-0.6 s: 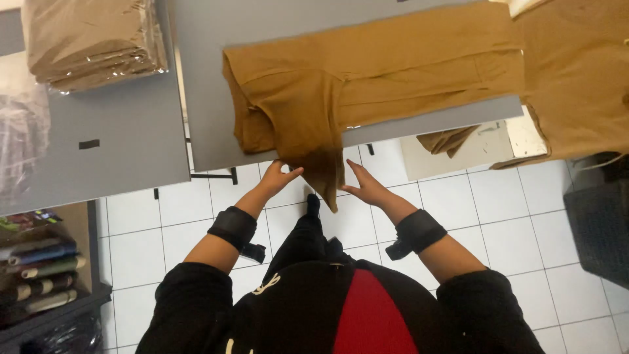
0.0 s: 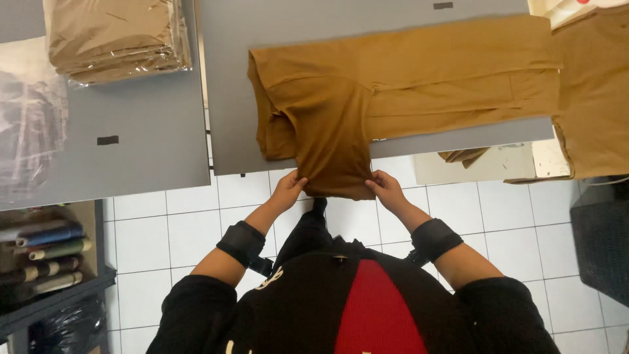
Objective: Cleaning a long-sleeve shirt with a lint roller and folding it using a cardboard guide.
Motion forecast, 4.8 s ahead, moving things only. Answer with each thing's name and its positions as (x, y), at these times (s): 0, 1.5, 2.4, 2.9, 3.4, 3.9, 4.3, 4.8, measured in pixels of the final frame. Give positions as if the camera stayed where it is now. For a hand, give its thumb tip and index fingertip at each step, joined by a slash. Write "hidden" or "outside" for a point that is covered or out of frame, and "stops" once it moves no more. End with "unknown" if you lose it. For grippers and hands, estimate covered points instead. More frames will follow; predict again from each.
brown long-sleeve shirt: (393, 87) (380, 89) (386, 72) (382, 81) (386, 76) (385, 74) (383, 83) (379, 95)
white cardboard folding guide: hidden hidden hidden (269, 79) (269, 79) (269, 79) (268, 84) (270, 94)
left hand: (306, 179)/(310, 170) (336, 177)/(337, 160) (289, 100)/(292, 96) (286, 54)/(286, 52) (286, 70)/(288, 55) (258, 77)/(245, 62) (260, 77)/(258, 89) (260, 93)/(250, 97)
right hand: (366, 182)/(365, 181) (440, 220)/(440, 213) (542, 145)/(542, 140) (525, 35)/(528, 23) (494, 65)/(509, 43) (495, 72)/(492, 56) (499, 71)/(496, 54) (568, 58)/(572, 58)

